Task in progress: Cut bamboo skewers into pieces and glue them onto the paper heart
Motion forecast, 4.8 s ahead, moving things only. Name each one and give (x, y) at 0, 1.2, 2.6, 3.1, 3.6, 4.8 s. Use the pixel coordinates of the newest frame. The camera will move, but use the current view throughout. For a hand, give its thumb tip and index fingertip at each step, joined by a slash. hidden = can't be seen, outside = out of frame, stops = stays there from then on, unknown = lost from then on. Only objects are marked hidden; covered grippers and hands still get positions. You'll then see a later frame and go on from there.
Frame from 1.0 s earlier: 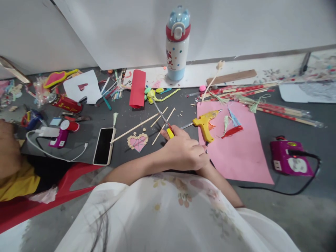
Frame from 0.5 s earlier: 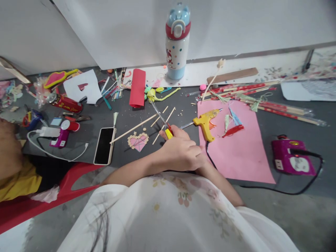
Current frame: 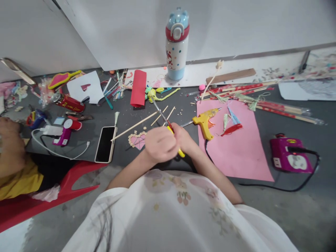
long bamboo skewer: (134, 126) (135, 131) (135, 131) (135, 131) (135, 131) (136, 134)
left hand: (178, 136)/(170, 148) (148, 124)/(153, 123) (202, 148)/(194, 152) (197, 149)/(192, 153) (185, 142)/(176, 153) (147, 128)/(152, 126)
right hand: (164, 131)/(168, 134) (159, 137)/(165, 128) (159, 130)/(166, 132) (159, 134)/(168, 133) (164, 134)/(165, 135) (157, 140)/(164, 130)

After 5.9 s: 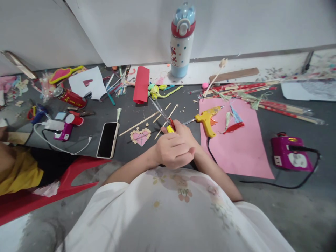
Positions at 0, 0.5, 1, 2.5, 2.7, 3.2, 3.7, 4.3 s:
scissors with yellow and red handles: (169, 123) (169, 121) (167, 122) (170, 125) (170, 125) (170, 125) (178, 117) (179, 117)
long bamboo skewer: (139, 124) (139, 124) (139, 124) (141, 125) (141, 125) (141, 123) (140, 115) (147, 116)
left hand: (193, 149)/(183, 156) (193, 144)/(186, 151) (192, 144)/(184, 151) (152, 121)/(157, 117) (153, 119)/(158, 116) (157, 116)/(159, 114) (159, 106)/(158, 108) (167, 106)/(169, 106)

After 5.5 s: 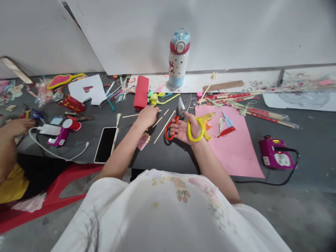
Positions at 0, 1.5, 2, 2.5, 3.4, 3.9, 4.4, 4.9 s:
scissors with yellow and red handles: (182, 119) (176, 114) (171, 112) (171, 99) (173, 101) (175, 98) stops
long bamboo skewer: (138, 115) (151, 110) stops
left hand: (157, 112)/(159, 112) (184, 133)/(180, 135) (174, 124)/(176, 127) (152, 134)/(158, 135) (147, 137)/(154, 137) (170, 129)/(167, 132) (169, 126)/(167, 128) (169, 125)/(166, 129)
right hand: (184, 113)/(177, 121) (174, 116)/(179, 121) (173, 110)/(179, 111) (171, 101)/(177, 98) (176, 101)/(181, 95) (188, 112)/(188, 109) (187, 118)/(184, 118) (182, 120)/(183, 121)

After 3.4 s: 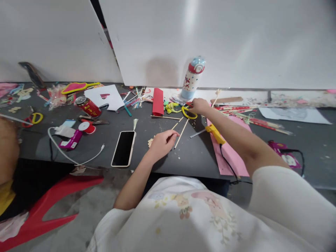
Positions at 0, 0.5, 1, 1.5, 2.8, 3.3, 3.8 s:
left hand: (176, 136)/(179, 137) (192, 131)/(188, 135) (188, 129)/(184, 132) (188, 129)/(184, 133) (190, 131)/(186, 134) (189, 129)/(188, 130) (196, 124)/(193, 125)
right hand: (190, 110)/(193, 105) (203, 118)/(202, 116) (202, 123)/(199, 124) (198, 125)/(197, 127) (197, 124)/(196, 126) stops

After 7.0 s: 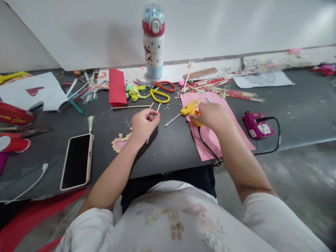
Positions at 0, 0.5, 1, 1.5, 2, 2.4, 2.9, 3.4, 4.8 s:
yellow hot glue gun: (191, 111) (190, 110) (203, 102) (198, 94) (185, 92) (184, 95) (181, 102) (180, 103) (180, 106)
left hand: (159, 116)/(159, 116) (160, 119)/(159, 117) (161, 120)/(160, 119) (159, 112)/(156, 110) (154, 105)/(152, 105) (153, 104)/(151, 104) (151, 103)/(149, 104) (152, 104)/(150, 105) (154, 106)/(153, 106)
right hand: (191, 116)/(201, 113) (190, 117)/(197, 114) (201, 107)/(204, 109) (194, 104)/(193, 108) (186, 102)/(179, 108) (184, 108)/(178, 114) (182, 117)/(179, 120) stops

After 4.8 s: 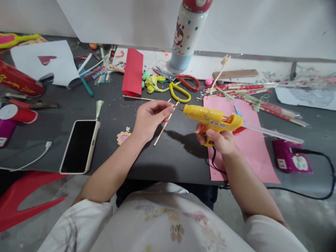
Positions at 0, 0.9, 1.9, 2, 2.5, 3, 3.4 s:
yellow hot glue gun: (213, 119) (213, 120) (213, 120) (213, 120) (221, 113) (213, 123) (217, 118)
tiny bamboo piece: (174, 107) (174, 108) (175, 107) (175, 107) (171, 105) (171, 107) (168, 103)
right hand: (207, 131)/(198, 132) (207, 131)/(198, 132) (208, 131)/(199, 132) (208, 131)/(198, 132) (217, 122)/(221, 117) (213, 125)/(215, 120) (185, 107)/(185, 108)

